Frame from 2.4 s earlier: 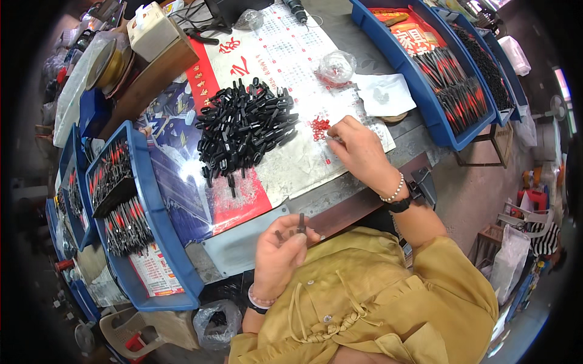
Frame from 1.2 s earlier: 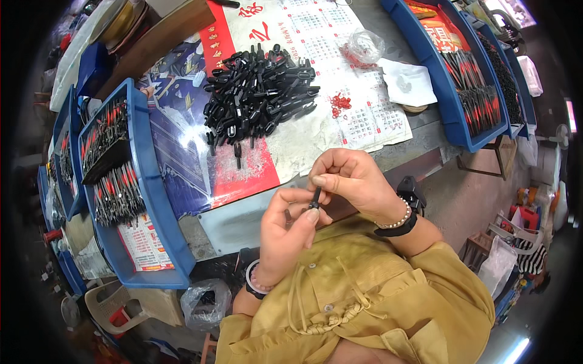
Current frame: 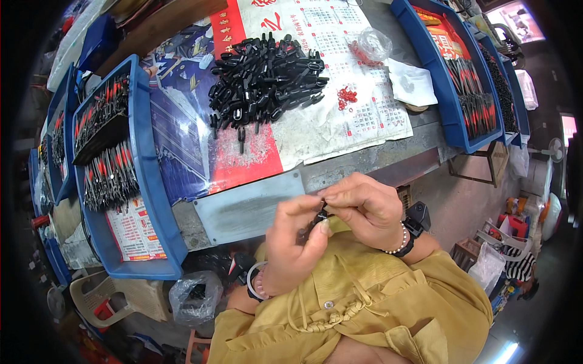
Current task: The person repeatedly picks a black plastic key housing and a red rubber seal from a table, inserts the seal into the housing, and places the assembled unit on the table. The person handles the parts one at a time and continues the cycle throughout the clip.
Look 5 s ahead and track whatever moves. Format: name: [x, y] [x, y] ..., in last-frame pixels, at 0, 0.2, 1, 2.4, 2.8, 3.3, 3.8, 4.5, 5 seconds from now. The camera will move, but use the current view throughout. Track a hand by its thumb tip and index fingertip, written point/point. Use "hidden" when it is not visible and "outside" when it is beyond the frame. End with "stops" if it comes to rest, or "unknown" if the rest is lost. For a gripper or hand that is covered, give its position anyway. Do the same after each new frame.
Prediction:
black plastic key housing: [302, 237] [301, 235] [289, 231] [243, 213] [255, 210] [270, 205] [285, 200] [275, 202] [278, 204]
black plastic key housing: [321, 215] [321, 212] [312, 206] [262, 205] [229, 205] [279, 210] [292, 191] [283, 192] [285, 193]
black plastic key housing: [241, 138] [241, 138] [241, 138] [241, 138] [269, 161] [309, 194] [319, 189] [308, 188] [311, 190]
red rubber seal ring: [323, 201] [327, 198] [316, 198] [262, 201] hidden hidden hidden hidden hidden
left hand: [324, 224]/[315, 202] [324, 225]/[315, 199] [310, 221]/[301, 195] [251, 205]/[263, 187] [226, 201]/[244, 216] [299, 201]/[300, 186] [310, 196]/[311, 191] [299, 196]/[306, 183] [303, 197]/[308, 186]
right hand: [332, 206]/[331, 200] [332, 204]/[333, 195] [326, 202]/[325, 192] [276, 157]/[272, 147] [246, 146]/[245, 138] [318, 199]/[308, 189] [355, 123]/[355, 118] [362, 118]/[363, 116] [357, 122]/[356, 119]

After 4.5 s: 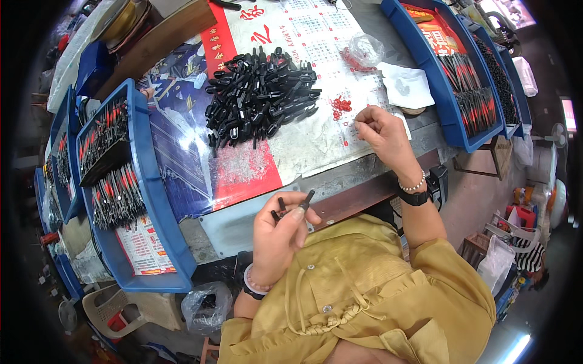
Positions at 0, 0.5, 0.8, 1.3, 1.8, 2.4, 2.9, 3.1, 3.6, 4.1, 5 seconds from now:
black plastic key housing: [275, 217] [278, 219] [279, 219] [273, 227] [275, 231] [278, 236] [266, 232] [242, 228] hidden hidden hidden
black plastic key housing: [282, 207] [285, 207] [285, 207] [276, 214] [292, 229] [280, 224] [270, 221] [246, 219] hidden hidden hidden
black plastic key housing: [306, 202] [309, 204] [311, 202] [303, 202] [310, 217] [301, 208] [288, 209] [263, 210] [225, 227] [260, 213] [287, 204]
black plastic key housing: [213, 144] [213, 144] [213, 144] [213, 144] [213, 144] [213, 144] [213, 144] [213, 144] [241, 164] [280, 191] [309, 199]
red rubber seal ring: hidden hidden hidden hidden [315, 204] [302, 204] [288, 213] [263, 213] hidden hidden hidden
left hand: [298, 209]/[304, 197] [302, 211]/[307, 199] [303, 210]/[307, 197] [295, 213]/[294, 202] [312, 226]/[305, 202] [301, 221]/[292, 202] [287, 219]/[280, 205] [255, 221]/[264, 201] [230, 228]/[243, 223] [271, 211]/[275, 193] [303, 205]/[309, 197]
right hand: [358, 126]/[359, 124] [353, 131]/[352, 128] [325, 173]/[320, 167] [311, 185]/[304, 183] [321, 208]/[319, 201] [315, 208]/[312, 200] [297, 214]/[294, 207] [267, 177]/[261, 171] [215, 157]/[210, 155] [281, 174]/[281, 175] [344, 128]/[340, 121]

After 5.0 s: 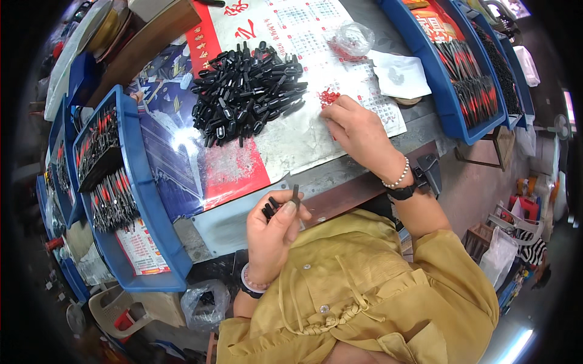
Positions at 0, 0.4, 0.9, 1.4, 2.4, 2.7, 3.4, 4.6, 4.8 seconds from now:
black plastic key housing: [274, 203] [272, 203] [273, 204] [277, 205] [275, 218] [276, 223] [279, 227] [239, 225] [234, 229]
black plastic key housing: [295, 197] [292, 197] [294, 198] [299, 199] [300, 207] [299, 212] [300, 210] [256, 214] [248, 216]
red rubber seal ring: hidden [325, 114] hidden hidden hidden hidden [301, 205] [256, 215] [249, 218]
left hand: [290, 204]/[297, 196] [287, 203]/[294, 195] [288, 205]/[297, 197] [292, 206]/[298, 198] [294, 215]/[291, 206] [296, 220]/[291, 207] [299, 221]/[290, 207] [250, 221]/[257, 201] [247, 226]/[249, 206]
right hand: [334, 122]/[329, 115] [336, 119]/[336, 115] [333, 121]/[332, 118] [334, 126]/[334, 126] [304, 189]/[299, 187] [310, 205]/[306, 198] [307, 215]/[308, 207] [266, 173]/[267, 165] [260, 148]/[252, 142]

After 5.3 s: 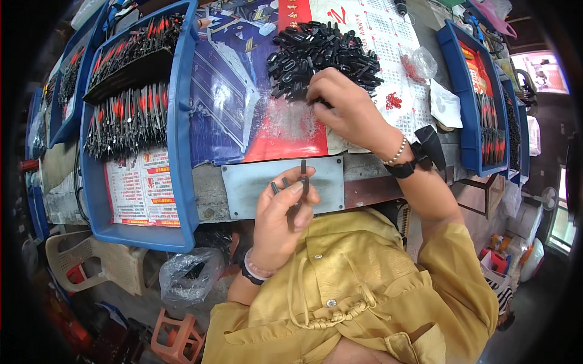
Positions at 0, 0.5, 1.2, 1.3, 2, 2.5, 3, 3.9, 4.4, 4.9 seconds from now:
black plastic key housing: [303, 177] [311, 173] [336, 173] [334, 173] [333, 176] [337, 183] [347, 189] [332, 190] [327, 190] [277, 197]
black plastic key housing: [319, 101] [361, 149] [356, 173] [355, 173] [357, 178] [360, 181] [367, 192] [360, 186] [354, 187] [304, 198]
red rubber seal ring: hidden hidden hidden hidden hidden hidden [372, 183] [363, 183] [353, 191] [304, 196]
left hand: [296, 185]/[308, 170] [327, 179]/[334, 176] [352, 181]/[356, 176] [351, 182]/[356, 175] [350, 186]/[354, 178] [354, 189]/[355, 185] [360, 199]/[360, 184] [353, 199]/[349, 180] [345, 197]/[343, 187] [294, 205]/[295, 190]
right hand: [318, 104]/[317, 97] [367, 138]/[355, 136] [383, 130]/[379, 119] [384, 111]/[385, 108] [386, 139]/[381, 133] [372, 160]/[363, 161] [378, 186]/[377, 179] [374, 186]/[376, 175] [362, 197]/[361, 191] [322, 185]/[314, 187]

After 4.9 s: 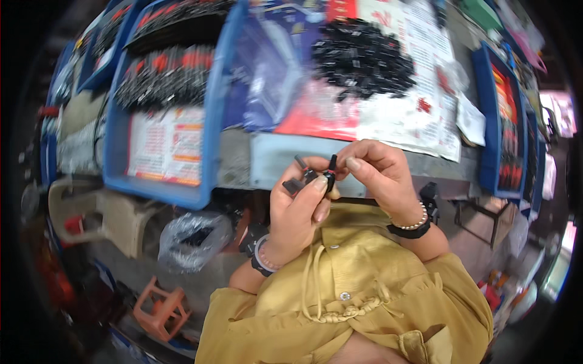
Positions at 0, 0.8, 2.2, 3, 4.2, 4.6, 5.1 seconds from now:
black plastic key housing: hidden hidden [374, 146] [365, 171] [383, 172] stops
left hand: [320, 179]/[323, 165] [172, 243]/[191, 228] [363, 156]/[364, 143] [363, 175]/[369, 169] [382, 180]/[384, 171] [384, 176]/[383, 171] [380, 181]/[380, 174]
right hand: [350, 163]/[341, 164] [210, 242]/[201, 225] [398, 158]/[391, 144] [431, 124]/[429, 120] [421, 137]/[418, 129] [398, 154]/[390, 151] [398, 160]/[389, 156]

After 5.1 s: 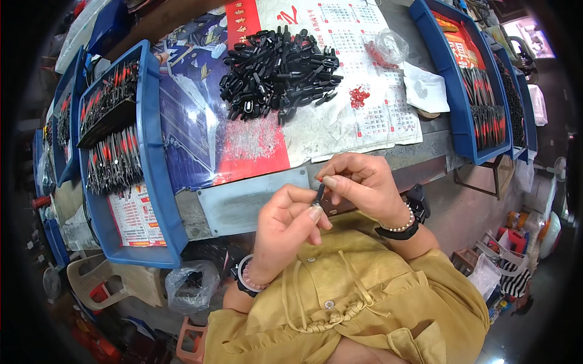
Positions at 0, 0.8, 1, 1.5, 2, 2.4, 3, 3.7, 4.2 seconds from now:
black plastic key housing: [318, 197] [311, 201] [308, 203] [311, 204] [313, 204] [308, 202] [297, 205] [257, 197] [276, 200]
black plastic key housing: hidden hidden hidden hidden hidden hidden hidden [274, 120] [307, 187]
red rubber seal ring: hidden hidden hidden hidden [317, 193] [308, 198] [296, 208] [257, 199] hidden
left hand: [314, 208]/[316, 199] [306, 211]/[310, 205] [303, 215]/[304, 206] [306, 215]/[304, 200] [313, 220]/[303, 192] [305, 213]/[295, 199] [294, 219]/[283, 206] [256, 205]/[260, 191] [290, 195]/[293, 181]
right hand: [330, 179]/[320, 178] [318, 189]/[309, 187] [317, 188]/[308, 186] [318, 196]/[313, 187] [319, 202]/[328, 193] [314, 203]/[318, 196] [309, 209]/[310, 203] [285, 125]/[277, 116] [315, 191]/[312, 183]

